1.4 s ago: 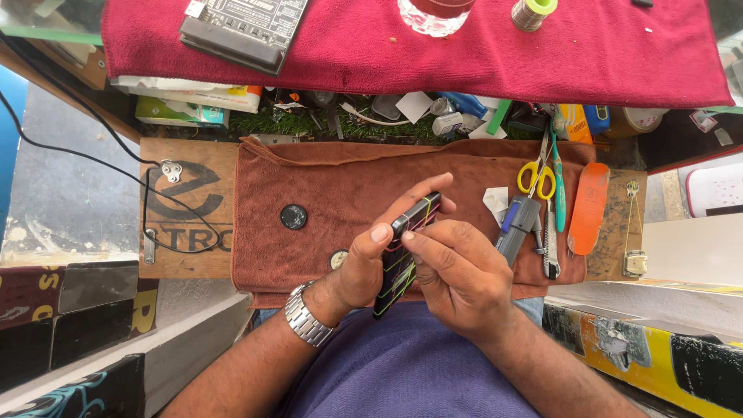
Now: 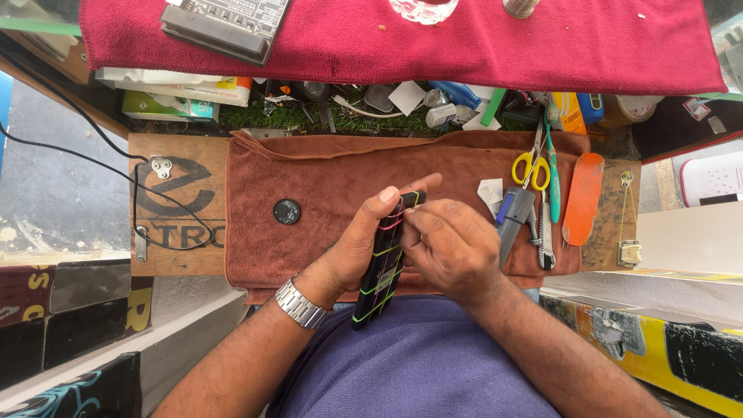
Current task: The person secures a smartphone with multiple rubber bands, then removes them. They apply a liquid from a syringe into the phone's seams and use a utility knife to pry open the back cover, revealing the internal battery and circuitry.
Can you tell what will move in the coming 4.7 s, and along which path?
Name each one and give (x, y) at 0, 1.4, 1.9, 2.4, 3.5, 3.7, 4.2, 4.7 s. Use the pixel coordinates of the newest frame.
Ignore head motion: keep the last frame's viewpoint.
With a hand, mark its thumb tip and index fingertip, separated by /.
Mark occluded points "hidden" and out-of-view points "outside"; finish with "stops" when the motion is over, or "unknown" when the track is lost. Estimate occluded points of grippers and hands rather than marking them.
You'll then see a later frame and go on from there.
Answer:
black smartphone wrapped in rubber bands: (385, 260) (388, 245) (390, 249) (385, 248) (376, 220) (379, 219) (303, 192) (359, 197)
yellow rubber band: hidden (378, 243) (403, 261) hidden (387, 195) (390, 203) (393, 248) (452, 217)
left hand: (388, 188)/(437, 182) (370, 182)/(428, 172) (380, 181)/(433, 182) (370, 179)/(426, 183) (343, 170)/(379, 146) (360, 184)/(375, 148) (244, 148)/(250, 121) (313, 192)/(268, 156)
right hand: (407, 217)/(410, 210) (437, 221)/(437, 214) (446, 218)/(451, 194) (408, 213)/(408, 197) (390, 232)/(394, 222) (394, 233)/(399, 237) (456, 312)/(446, 310) (604, 224)/(501, 198)

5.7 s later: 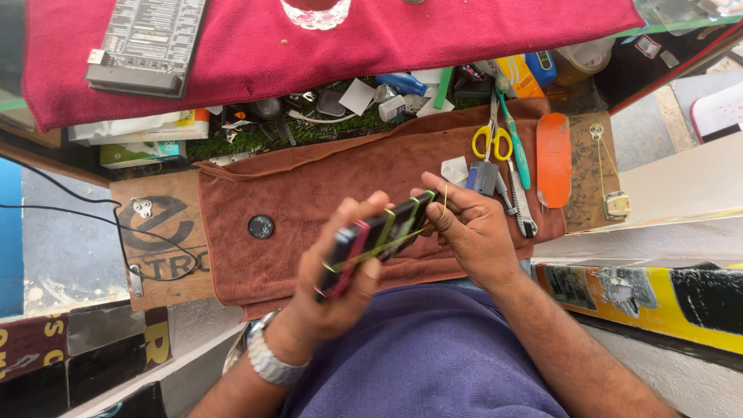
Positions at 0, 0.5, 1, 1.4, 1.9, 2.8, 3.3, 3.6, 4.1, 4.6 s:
black smartphone wrapped in rubber bands: (377, 240) (368, 236) (409, 256) (391, 238) (393, 281) (384, 247) (388, 259) (370, 268) (369, 257) (377, 262)
yellow rubber band: (427, 223) (431, 218) (417, 237) (401, 238) (429, 251) (394, 246) (401, 261) (382, 265) (381, 255) (388, 260)
left hand: (376, 265)/(353, 213) (361, 257)/(354, 206) (389, 299)/(428, 278) (332, 212)/(397, 216) (407, 226)/(440, 284) (347, 189)/(419, 205) (355, 205)/(387, 191) (337, 189)/(354, 205) (326, 186)/(341, 197) (353, 200)/(356, 201)
right hand: (434, 209)/(426, 181) (448, 195)/(429, 189) (446, 203)/(430, 195) (445, 202)/(435, 176) (442, 272)/(410, 219) (436, 202)/(407, 182) (419, 180)/(416, 197) (380, 175)/(389, 203) (395, 194)/(389, 185) (404, 205)/(393, 197)

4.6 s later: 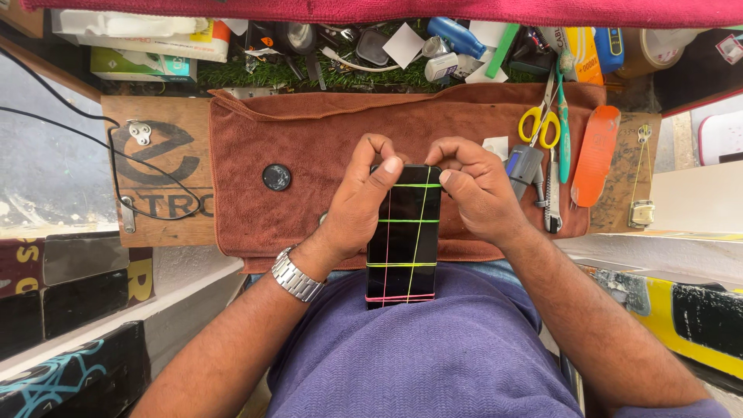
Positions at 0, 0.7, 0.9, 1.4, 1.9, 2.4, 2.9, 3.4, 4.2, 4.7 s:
black smartphone wrapped in rubber bands: (405, 236) (352, 167) (354, 173) (358, 176) (356, 166) (361, 168) (416, 176) (440, 187) hidden hidden
yellow rubber band: (418, 236) (361, 159) (362, 166) (367, 165) (367, 150) (372, 154) (420, 158) (441, 168) hidden hidden
left hand: (394, 162)/(395, 163) (309, 113)/(306, 96) (312, 118)/(310, 103) (318, 121)/(317, 108) (304, 117)/(303, 103) (308, 127)/(306, 110) (345, 146)/(347, 145) (397, 173)/(410, 173) (377, 145)/(384, 138) (378, 147)/(385, 141)
right hand: (443, 177)/(430, 165) (414, 226)/(405, 165) (415, 231)/(406, 175) (420, 227)/(409, 181) (437, 204)/(414, 169) (441, 196)/(412, 162) (487, 176)/(464, 151) (487, 147)/(469, 140) unknown

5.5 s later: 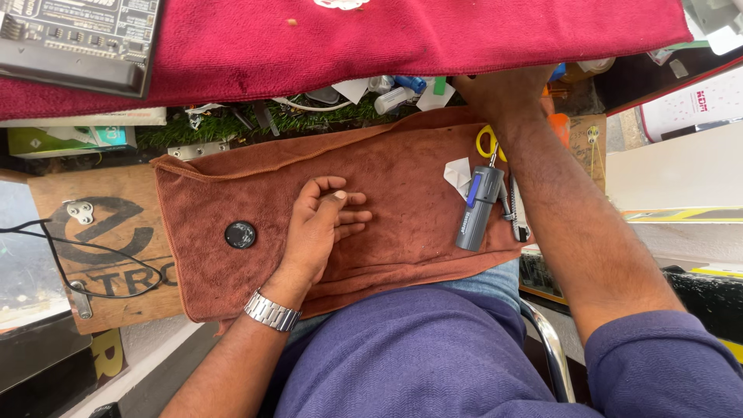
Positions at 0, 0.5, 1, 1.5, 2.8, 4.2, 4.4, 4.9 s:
black textured power bank: hidden hidden (495, 147) (350, 213) (355, 221) (371, 230) (375, 236) (372, 237)
gray and blue rotary tool: (478, 208) (478, 208) (478, 208) (478, 205) (468, 81) stops
small gray screwdriver: (504, 200) (504, 200) (504, 200) (504, 200) (504, 200) (501, 191) (492, 199) (485, 202)
left hand: (338, 193)/(344, 184) (337, 194)/(341, 183) (354, 195)/(355, 177) (307, 178)/(372, 173) (308, 177)/(381, 176) (357, 214)/(359, 183) (370, 225)/(365, 184) (361, 216)/(359, 189)
right hand: (442, 57)/(480, 2) (505, 47)/(516, 41) (537, 167)/(494, 151) (455, 213)/(503, 170) (517, 190)/(526, 186) (501, 214)/(516, 197) (500, 223)/(510, 201) (508, 232)/(514, 203)

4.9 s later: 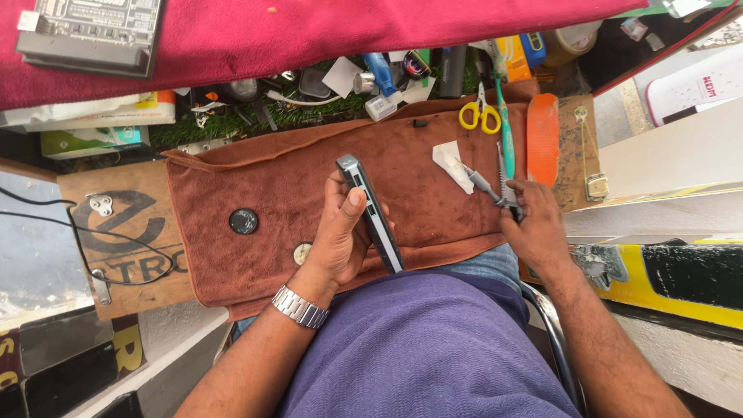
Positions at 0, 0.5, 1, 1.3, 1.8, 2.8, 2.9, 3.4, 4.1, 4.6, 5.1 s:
black textured power bank: (370, 215) (353, 223) (354, 234) (353, 227) (356, 229) (359, 235) (359, 237) (383, 259) (383, 275) (389, 275) (390, 276)
translucent squeeze bottle with needle tip: hidden hidden hidden hidden (569, 92) outside outside (545, 12) (486, 144) (512, 135) (505, 135)
left hand: (357, 191)/(357, 173) (326, 172)/(358, 156) (323, 168)/(362, 167) (324, 163)/(360, 164) (329, 164)/(365, 167) (328, 170)/(366, 172) (327, 170)/(369, 173) (358, 185)/(388, 183) (382, 199)/(406, 204) (390, 205)/(407, 203) (392, 207)/(409, 204)
right hand: (507, 212)/(511, 183) (569, 112)/(573, 101) (600, 20)/(606, 19) (608, 1)/outside (664, 36)/(646, 31) unknown

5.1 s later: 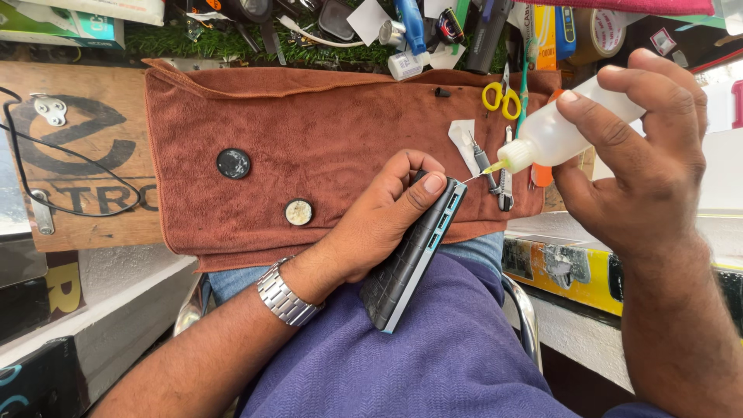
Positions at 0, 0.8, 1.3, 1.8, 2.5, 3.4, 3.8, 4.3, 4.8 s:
black textured power bank: (414, 252) (413, 252) (409, 242) (404, 228) (389, 204) (398, 217) (402, 225) (405, 230) (380, 186)
translucent squeeze bottle with needle tip: (569, 125) (544, 143) (509, 177) (494, 187) (470, 207) (490, 170) (503, 152) (523, 130) (497, 166)
left hand: (436, 179)/(444, 179) (431, 173)/(441, 180) (422, 160)/(434, 170) (407, 149)/(421, 159) (380, 131)/(398, 145) (398, 141)/(413, 154) (407, 148)/(420, 160) (414, 153)/(426, 165) (357, 115)/(381, 147)
right hand: (568, 144)/(568, 113) (541, 160)/(537, 124) (513, 189)/(500, 161) (496, 203)/(485, 173) (472, 223)/(460, 198) (489, 184)/(482, 154) (501, 162)/(500, 136) (524, 149)/(527, 114) (489, 184)/(508, 137)

